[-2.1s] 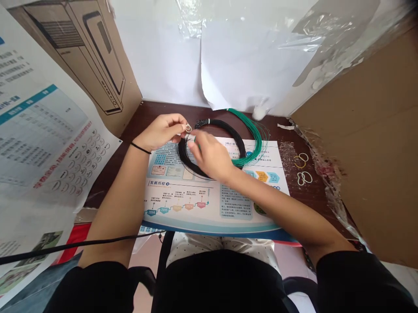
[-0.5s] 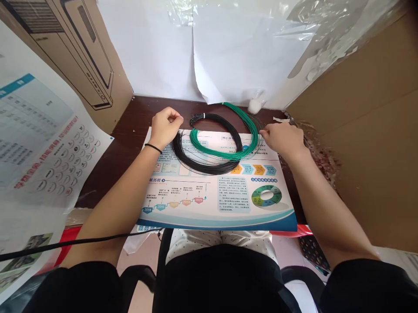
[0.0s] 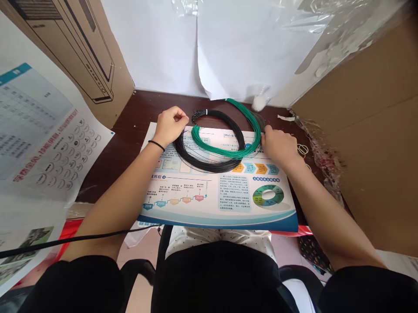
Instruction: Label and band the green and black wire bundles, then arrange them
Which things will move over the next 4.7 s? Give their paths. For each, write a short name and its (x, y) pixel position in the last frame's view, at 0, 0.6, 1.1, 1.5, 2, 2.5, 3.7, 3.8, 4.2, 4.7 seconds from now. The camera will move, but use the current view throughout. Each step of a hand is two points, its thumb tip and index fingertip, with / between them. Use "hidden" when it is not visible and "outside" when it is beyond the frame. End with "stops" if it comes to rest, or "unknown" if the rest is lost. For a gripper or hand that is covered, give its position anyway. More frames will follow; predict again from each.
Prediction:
green wire bundle: (256, 141) (256, 141) (256, 141) (256, 141) (256, 141) (256, 141) (256, 141) (256, 141) (256, 141) (251, 155)
white rubber band: (206, 112) (206, 112) (206, 112) (206, 112) (202, 112) (202, 108) (224, 97) (243, 99) (300, 127) (304, 139)
left hand: (185, 120)/(185, 122) (185, 120)/(184, 120) (174, 115)/(174, 115) (175, 110)/(176, 113) (182, 103)/(189, 102) (200, 106)/(202, 106) (225, 93)/(222, 100) (239, 97)/(239, 101) (222, 123)/(226, 128) (223, 130)/(224, 135)
right hand: (263, 137)/(267, 135) (263, 136)/(266, 134) (266, 125)/(270, 120) (219, 117)/(223, 121) (219, 115)/(218, 111) (213, 112)/(206, 101) (217, 92)/(217, 97) (242, 97)/(240, 100) (294, 127)/(299, 123) (232, 100)/(230, 99)

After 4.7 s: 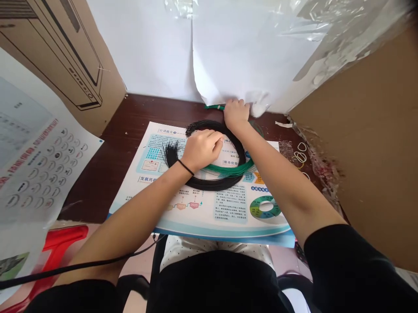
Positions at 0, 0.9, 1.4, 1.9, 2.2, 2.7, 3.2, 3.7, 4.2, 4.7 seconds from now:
green wire bundle: (250, 163) (254, 187) (255, 187) (255, 188) (255, 187) (254, 187) (261, 169) (248, 145) (240, 140) (261, 113)
white rubber band: (217, 107) (202, 131) (198, 134) (170, 116) (175, 118) (137, 132) hidden hidden hidden hidden
left hand: (220, 139)/(222, 143) (200, 128)/(201, 130) (198, 130)/(193, 138) (169, 112)/(167, 115) (171, 117)/(173, 116) (139, 133)/(139, 134) (213, 124)/(212, 124) (267, 148)/(259, 148) (257, 145)/(254, 153) unknown
right hand: (229, 106)/(227, 105) (214, 129)/(205, 127) (217, 127)/(208, 124) (220, 124)/(215, 123) (217, 129)/(215, 128) (216, 130)/(214, 129) (271, 60)/(258, 76) (305, 73)/(324, 66) (307, 60)/(301, 59) unknown

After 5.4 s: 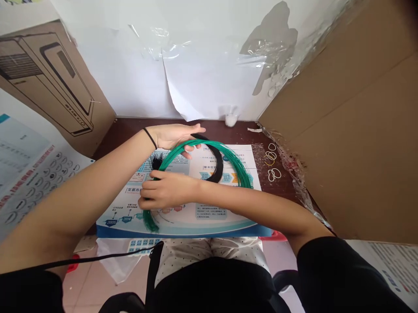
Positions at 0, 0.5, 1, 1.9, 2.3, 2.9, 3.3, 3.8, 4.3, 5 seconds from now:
black wire bundle: (218, 170) (218, 170) (218, 170) (218, 170) (218, 170) (218, 173) (225, 163) (262, 127) (296, 118) (193, 53)
green wire bundle: (204, 142) (193, 137) (194, 134) (190, 138) (184, 135) (177, 145) (178, 146) (187, 135) (192, 131) (192, 131)
left hand: (204, 135)/(208, 137) (195, 141)/(198, 141) (192, 136)/(194, 137) (191, 145)/(193, 139) (184, 139)/(187, 138) (179, 147)/(182, 147) (181, 153)/(184, 150) (189, 143)/(191, 139) unknown
right hand: (147, 198)/(141, 204) (209, 145)/(199, 148) (207, 146)/(205, 150) (240, 103)/(236, 101) (215, 120)/(213, 122) (205, 139)/(206, 137) (213, 123)/(211, 120) (237, 74)/(240, 79) (243, 28)/(243, 51) (231, 133)/(234, 126)

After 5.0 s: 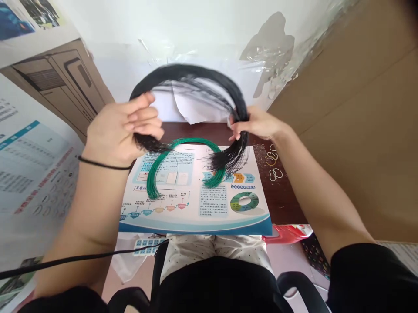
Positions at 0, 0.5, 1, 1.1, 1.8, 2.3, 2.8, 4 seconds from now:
black wire bundle: (191, 73) (185, 146) (194, 132) (195, 132) (198, 143) stops
green wire bundle: (189, 141) (189, 141) (189, 141) (189, 141) (189, 141) (189, 141) (197, 131) (198, 132)
blue and white printed poster: (195, 186) (195, 186) (203, 173) stops
left hand: (148, 101)/(145, 99) (159, 173)/(158, 171) (180, 157)/(178, 153) (180, 158)/(177, 155) (163, 162)/(168, 161) (169, 168)/(175, 159) (181, 145)/(173, 137) (182, 133)/(180, 133)
right hand: (231, 135)/(233, 128) (200, 161)/(198, 157) (217, 141)/(217, 137) (218, 139)/(219, 137) (222, 152)/(220, 144) stops

